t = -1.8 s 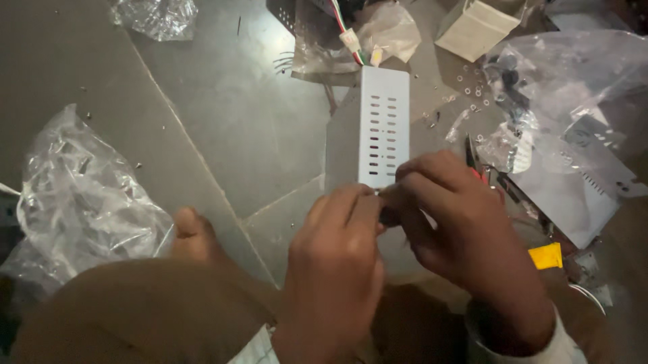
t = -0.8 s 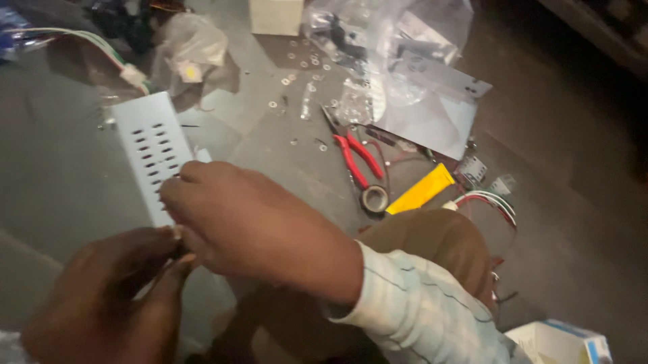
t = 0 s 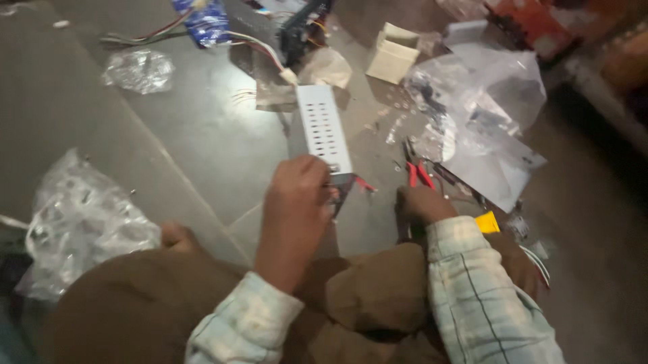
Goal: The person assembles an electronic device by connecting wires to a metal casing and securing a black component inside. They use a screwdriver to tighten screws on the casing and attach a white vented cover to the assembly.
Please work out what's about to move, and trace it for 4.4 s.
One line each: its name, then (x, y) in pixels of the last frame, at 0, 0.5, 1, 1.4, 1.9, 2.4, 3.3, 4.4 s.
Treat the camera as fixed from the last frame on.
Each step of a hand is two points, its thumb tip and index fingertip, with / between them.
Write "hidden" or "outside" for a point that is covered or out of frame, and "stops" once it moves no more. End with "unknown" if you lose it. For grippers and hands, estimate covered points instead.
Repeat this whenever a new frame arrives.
white vented metal casing with black front panel: (321, 136) (312, 137) (318, 126) (318, 119) (315, 118) stops
red-handled screwdriver: hidden (408, 139) (489, 104) (451, 107) (422, 107) (402, 97) (409, 96) (408, 97)
left hand: (329, 192)/(325, 180) (324, 192)/(321, 173) (326, 189)/(330, 168) (342, 183)/(335, 159) (343, 171)/(333, 157) (339, 174)/(334, 152) (341, 172)/(336, 158) (348, 162)/(340, 158)
right hand: (400, 205)/(400, 200) (405, 156)/(397, 137) (441, 106)/(445, 103) (415, 109)/(416, 113) (383, 118)/(385, 116) (361, 122)/(358, 129) stops

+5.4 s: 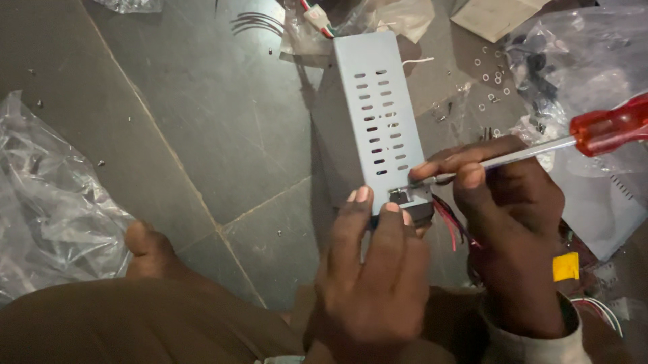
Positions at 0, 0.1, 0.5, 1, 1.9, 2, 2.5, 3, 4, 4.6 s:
white vented metal casing with black front panel: (373, 128) (370, 129) (358, 127) (354, 120) (336, 145) (335, 145) (335, 154) (343, 150) (330, 156) (330, 126)
red-handled screwdriver: (572, 139) (560, 145) (573, 140) (554, 174) (609, 189) (608, 191) (608, 194) outside (528, 315) (387, 142)
left hand: (416, 226)/(405, 226) (417, 222)/(409, 225) (415, 224)/(406, 228) (416, 224)/(409, 225) (420, 237)/(417, 233) (419, 239)/(417, 237) (421, 236)/(420, 233) (435, 233)/(419, 226) (414, 240)/(420, 212) (413, 237)/(415, 224)
right hand: (463, 169)/(451, 174) (464, 170)/(450, 172) (479, 162)/(469, 169) (463, 182)/(470, 173) (458, 190)/(470, 182) (455, 188)/(468, 183) (453, 190)/(464, 184) (482, 179)/(492, 181) (435, 207)/(432, 175) (435, 205)/(443, 180)

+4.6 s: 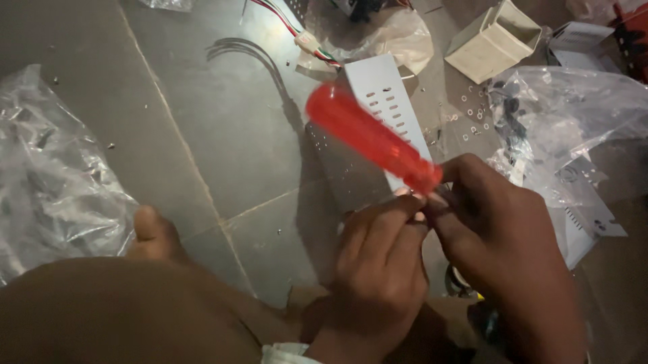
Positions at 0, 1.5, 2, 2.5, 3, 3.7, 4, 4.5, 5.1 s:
white vented metal casing with black front panel: (383, 116) (427, 160) (414, 133) (464, 137) stops
red-handled screwdriver: (395, 154) outside (576, 186) outside outside outside outside outside (635, 338)
small metal screw: hidden hidden hidden hidden (522, 181) (507, 209) (500, 193) (498, 198) (522, 181)
left hand: (416, 230)/(420, 217) (403, 203)/(416, 194) (418, 180)/(411, 171) (524, 155)/(514, 150) (522, 155)/(519, 167) (509, 188)/(501, 194) (493, 169)/(491, 181) (492, 181)/(489, 186) (527, 206)/(532, 183)
right hand: (432, 210)/(439, 190) (647, 249)/(607, 230) (547, 214)/(519, 202) (642, 274)/(608, 249) (584, 276)/(598, 261) (575, 272)/(576, 261) (541, 276)/(568, 269) (549, 284)/(573, 277) (581, 270)/(577, 249)

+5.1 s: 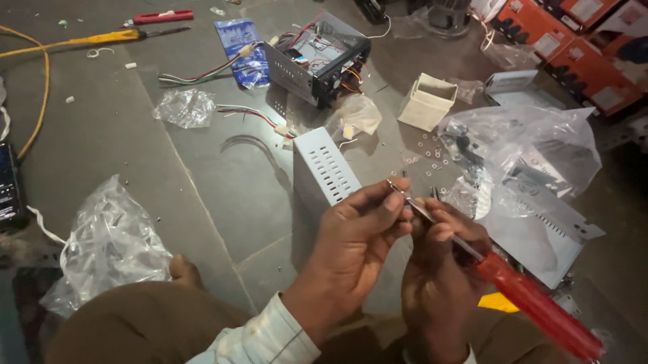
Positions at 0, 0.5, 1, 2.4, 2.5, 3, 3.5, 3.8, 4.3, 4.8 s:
white vented metal casing with black front panel: (326, 174) (326, 174) (307, 162) (291, 165) (291, 165) (293, 169) (291, 168) stops
red-handled screwdriver: (491, 268) (501, 252) (464, 212) (405, 209) (402, 207) (396, 174) (393, 171) (392, 173) (393, 168) (392, 167)
small metal screw: (391, 184) (394, 185) (385, 194) (354, 197) (352, 197) (350, 196) (348, 195) (347, 196) (350, 196) hidden
left hand: (391, 197)/(404, 185) (385, 215)/(377, 199) (364, 225)/(344, 188) (349, 219)/(339, 184) (348, 218)/(339, 185) (354, 220)/(344, 195) (353, 222)/(342, 194) (352, 225)/(342, 196) (346, 210)/(342, 196) (345, 206)/(341, 196)
right hand: (446, 231)/(445, 219) (456, 221)/(447, 218) (443, 203)/(436, 207) (386, 201)/(390, 201) (383, 198)/(387, 199) (367, 182)/(375, 176) (366, 180)/(373, 177) (364, 185)/(370, 182) stops

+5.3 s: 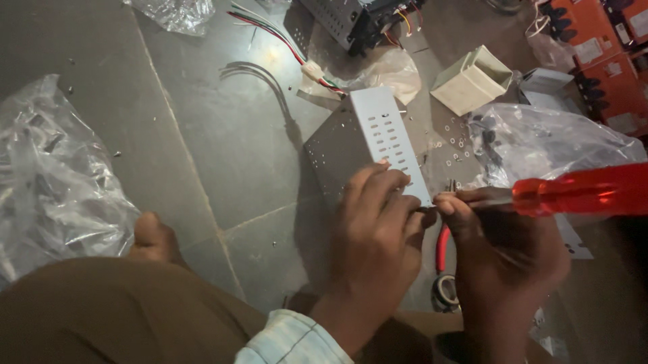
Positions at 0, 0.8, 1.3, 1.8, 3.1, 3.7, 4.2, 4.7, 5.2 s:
white vented metal casing with black front panel: (370, 147) (415, 169) (429, 192) (429, 174) (436, 140) (420, 145) (393, 133) (393, 126) (378, 123)
red-handled screwdriver: (537, 197) (423, 207) (427, 215) stops
left hand: (418, 218)/(414, 203) (452, 238)/(440, 227) (450, 276)/(458, 236) (427, 253)/(446, 217) (410, 224)/(451, 182) (434, 221)/(430, 170) (427, 211)/(419, 173) (424, 207)/(417, 167) (413, 205)/(399, 153)
right hand: (451, 196)/(469, 191) (411, 242)/(425, 236) (398, 227)/(389, 232) (378, 216)/(369, 216) (354, 212)/(366, 190) (357, 217)/(368, 189) (356, 206)/(364, 180) (390, 199)/(396, 188) (430, 198)/(439, 182)

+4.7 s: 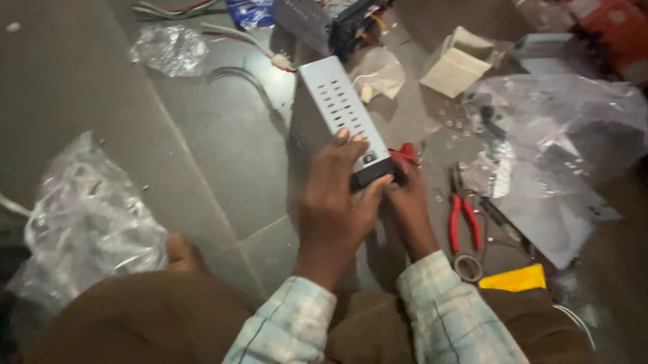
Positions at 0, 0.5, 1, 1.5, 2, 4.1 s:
white vented metal casing with black front panel: (339, 116) (327, 117) (314, 125) (315, 124) (317, 124) (331, 120)
red-handled screwdriver: (410, 157) (410, 157) (410, 157) hidden hidden (471, 135)
left hand: (385, 178)/(365, 145) (375, 178)/(346, 137) (366, 176)/(343, 137) (360, 171)/(346, 141) (367, 178)/(343, 142) (381, 179)/(363, 150)
right hand: (382, 183)/(386, 172) (379, 167)/(382, 152) (370, 165)/(376, 158) (365, 159)/(377, 158) (365, 159)/(375, 155) (462, 177)/(455, 175)

